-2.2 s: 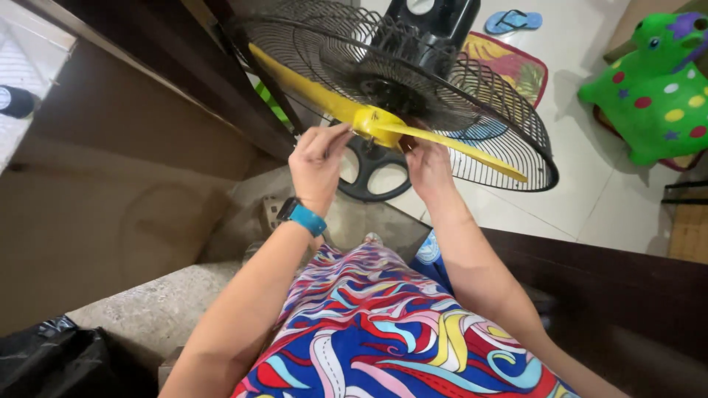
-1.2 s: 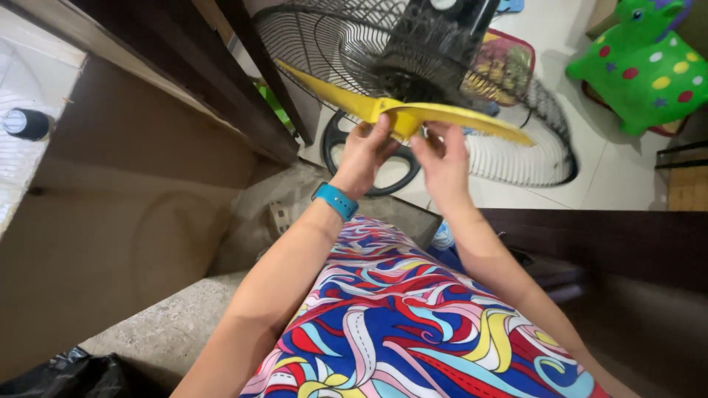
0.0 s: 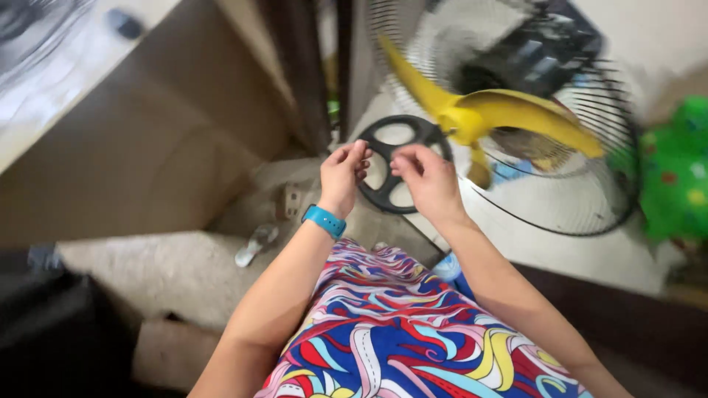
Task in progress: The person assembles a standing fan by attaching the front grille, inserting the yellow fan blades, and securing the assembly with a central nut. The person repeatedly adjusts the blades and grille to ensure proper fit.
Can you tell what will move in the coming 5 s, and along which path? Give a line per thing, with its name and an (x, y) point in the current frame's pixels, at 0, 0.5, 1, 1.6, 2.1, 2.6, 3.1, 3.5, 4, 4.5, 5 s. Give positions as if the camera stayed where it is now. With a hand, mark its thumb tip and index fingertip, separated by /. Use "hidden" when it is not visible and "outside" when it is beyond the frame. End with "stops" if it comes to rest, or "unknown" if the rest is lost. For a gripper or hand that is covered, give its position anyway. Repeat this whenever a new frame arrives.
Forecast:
yellow fan blade: (462, 122) (462, 122) (462, 122) (462, 122) (462, 122) (462, 122) (462, 122) (437, 132) (433, 143) (427, 140) (416, 150)
black standing fan with rear grille: (503, 88) (503, 88) (503, 88) (503, 88) (503, 88) (503, 88) (503, 88) (469, 99) (467, 107) (457, 104) (447, 111)
left hand: (359, 144)/(364, 147) (236, 149)/(243, 155) (39, 87)/(56, 102) outside (260, 68)/(249, 44) (338, 95)/(327, 74) (386, 65)/(391, 60) (445, 100)/(429, 103) (427, 113)/(444, 109) (433, 116)/(436, 122) (413, 128)/(420, 132)
right hand: (398, 160)/(396, 159) (238, 143)/(239, 142) (60, 76)/(90, 94) outside/(13, 14) (255, 45)/(252, 39) (365, 74)/(326, 65) (479, 128)/(478, 123) (471, 134)/(464, 138) (461, 156)/(460, 154) (450, 121)/(440, 118) (436, 141)/(431, 137)

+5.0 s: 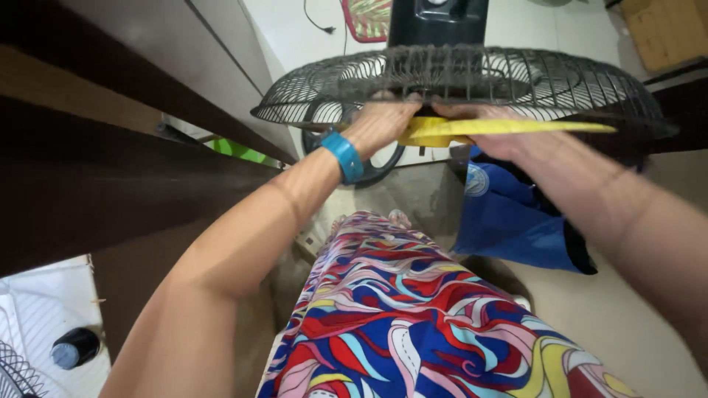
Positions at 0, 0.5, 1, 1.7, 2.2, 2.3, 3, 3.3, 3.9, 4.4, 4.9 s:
yellow fan blade: (429, 132) (426, 148) (426, 159) (452, 169) (457, 169) (457, 176) (436, 188) (471, 188) (461, 161) (495, 151) (495, 136)
black standing fan with rear grille: (434, 77) (426, 96) (426, 108) (450, 115) (465, 116) (465, 122) (443, 134) (472, 137) (465, 104) (500, 92) (498, 71)
left hand: (410, 114)/(416, 111) (407, 134)/(411, 131) (406, 142)/(410, 137) (413, 143)/(414, 141) (423, 138)/(410, 144) (424, 139)/(414, 140) (389, 157)/(395, 144) (385, 139)/(391, 137) (376, 140)/(382, 140) (425, 131)/(429, 124) (422, 118)/(426, 113)
right hand: (447, 112)/(433, 109) (431, 126)/(426, 109) (441, 116)/(430, 110) (473, 137)/(469, 135) (464, 150)/(459, 149) (455, 143)/(446, 142) (437, 153)/(429, 144) (477, 147)/(473, 138) (467, 119)/(434, 123) (465, 118)/(429, 121) (471, 123)/(437, 120)

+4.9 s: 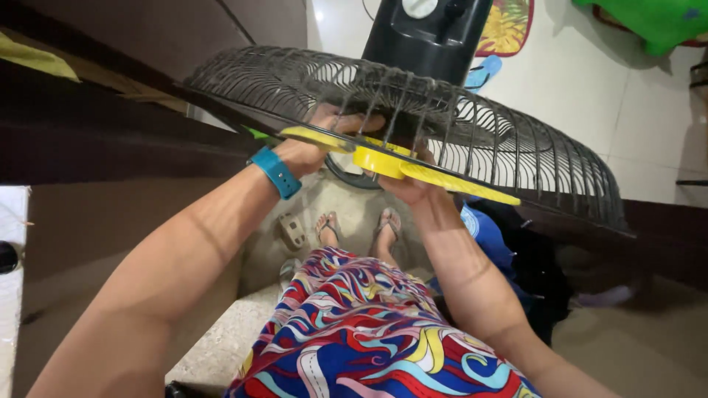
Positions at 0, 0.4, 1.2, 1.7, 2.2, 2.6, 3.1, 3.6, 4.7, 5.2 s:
yellow fan blade: (383, 158) (365, 159) (365, 162) (378, 156) (377, 165) (367, 191) (391, 211) (370, 207) (372, 207) (382, 199)
black standing fan with rear grille: (405, 94) (393, 95) (398, 100) (400, 97) (390, 110) (389, 133) (398, 157) (381, 153) (382, 144) (393, 134)
left hand: (362, 125)/(374, 121) (362, 119)/(370, 114) (360, 120)/(363, 119) (364, 124)/(364, 127) (354, 140)/(360, 138) (354, 154)/(352, 165) (331, 189)/(356, 176) (353, 167)/(362, 158) (361, 166)/(371, 163) (373, 158)/(380, 146)
right hand: (416, 143)/(384, 132) (408, 134)/(388, 126) (407, 141)/(388, 133) (435, 175)/(434, 169) (408, 141)/(410, 149) (395, 172)/(398, 173) (415, 195)/(416, 193) (388, 186)/(391, 184) (386, 165)/(402, 164) (415, 161)/(423, 161)

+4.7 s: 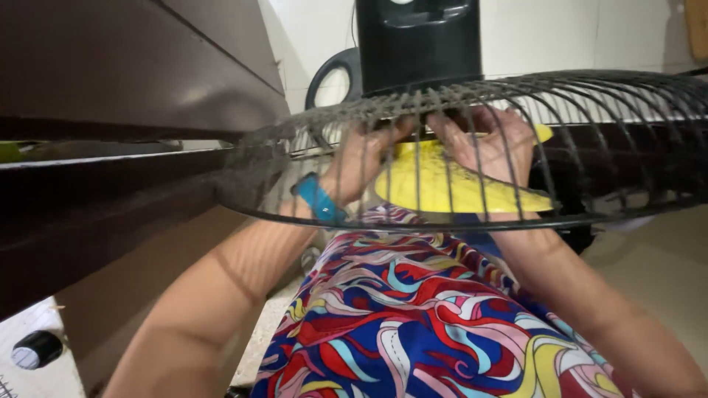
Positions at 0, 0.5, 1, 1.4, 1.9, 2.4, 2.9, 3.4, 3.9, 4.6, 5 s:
yellow fan blade: (423, 168) (432, 157) (438, 140) (416, 147) (413, 136) (413, 117) (424, 105) (439, 71) (443, 78) (448, 91) (442, 91)
black standing fan with rear grille: (420, 99) (432, 85) (437, 78) (425, 78) (422, 75) (421, 55) (434, 36) outside (451, 5) (455, 19) (445, 24)
left hand: (399, 130)/(406, 125) (416, 116)/(415, 104) (370, 135)/(370, 128) (359, 155)/(366, 131) (336, 134)/(339, 125) (341, 125)/(350, 122) (355, 105)/(364, 99) (487, 100)/(482, 72) (471, 54)/(444, 54) (471, 71)/(453, 90) (456, 62)/(439, 76)
right hand: (437, 119)/(449, 114) (465, 107)/(468, 107) (540, 155)/(545, 137) (455, 177)/(441, 149) (487, 134)/(477, 118) (473, 135)/(459, 129) (467, 68)/(440, 72) (467, 41)/(419, 54) (468, 39)/(419, 47) (465, 55)/(445, 56) (454, 65)/(436, 53)

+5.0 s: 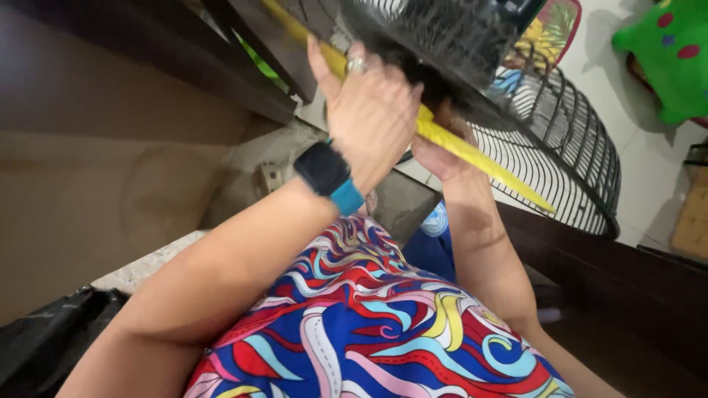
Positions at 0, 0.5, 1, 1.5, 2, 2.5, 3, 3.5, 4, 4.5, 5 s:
yellow fan blade: (407, 116) (397, 114) (391, 132) (373, 143) (416, 144) (413, 153) (400, 148) (398, 154) (403, 157) (395, 149) (369, 118)
black standing fan with rear grille: (437, 57) (433, 60) (421, 75) (409, 90) (442, 87) (441, 98) (428, 89) (422, 92) (426, 96) (424, 90) (402, 72)
left hand: (411, 88)/(393, 92) (394, 91)/(389, 86) (383, 80)/(379, 84) (288, 62)/(324, 85) (403, 122)/(396, 109) (397, 130)/(406, 119) (402, 116)/(399, 121) (385, 133)/(396, 125) (388, 132)/(401, 124) (385, 112)/(381, 105) (335, 133)/(330, 112)
right hand: (440, 105)/(429, 85) (405, 122)/(424, 92) (404, 139)/(408, 125) (394, 149)/(393, 133) (460, 141)/(452, 140) (445, 137)/(451, 133) (437, 136)/(436, 132) (434, 135)/(431, 121) (435, 136)/(431, 135) (427, 130)/(420, 139) (400, 149)/(410, 126)

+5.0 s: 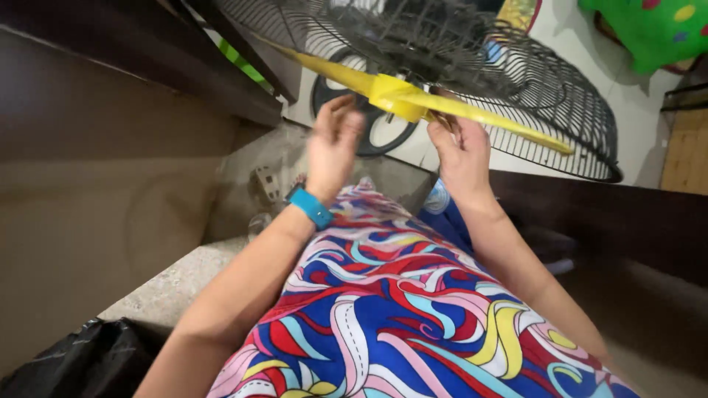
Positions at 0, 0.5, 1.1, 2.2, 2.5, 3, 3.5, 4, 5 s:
yellow fan blade: (398, 97) (405, 72) (408, 65) (459, 74) (454, 76) (477, 61) (467, 58) (463, 89) (472, 74)
black standing fan with rear grille: (426, 46) (429, 22) (432, 20) (482, 36) (478, 40) (471, 9) (456, 18) (451, 55) (454, 32)
left hand: (365, 118)/(356, 99) (389, 97)/(386, 88) (385, 86)/(361, 56) (460, 67)/(464, 56) (470, 46)/(446, 49) (421, 107)/(424, 77) (404, 90)/(415, 58) (405, 81)/(411, 46) (438, 75)/(430, 51)
right hand: (433, 122)/(439, 99) (408, 96)/(416, 74) (447, 110)/(457, 99) (446, 81)/(467, 79) (458, 87)/(454, 73) (495, 69)/(469, 61) (478, 78)/(467, 66) (449, 130)/(456, 123) (474, 92)/(467, 71)

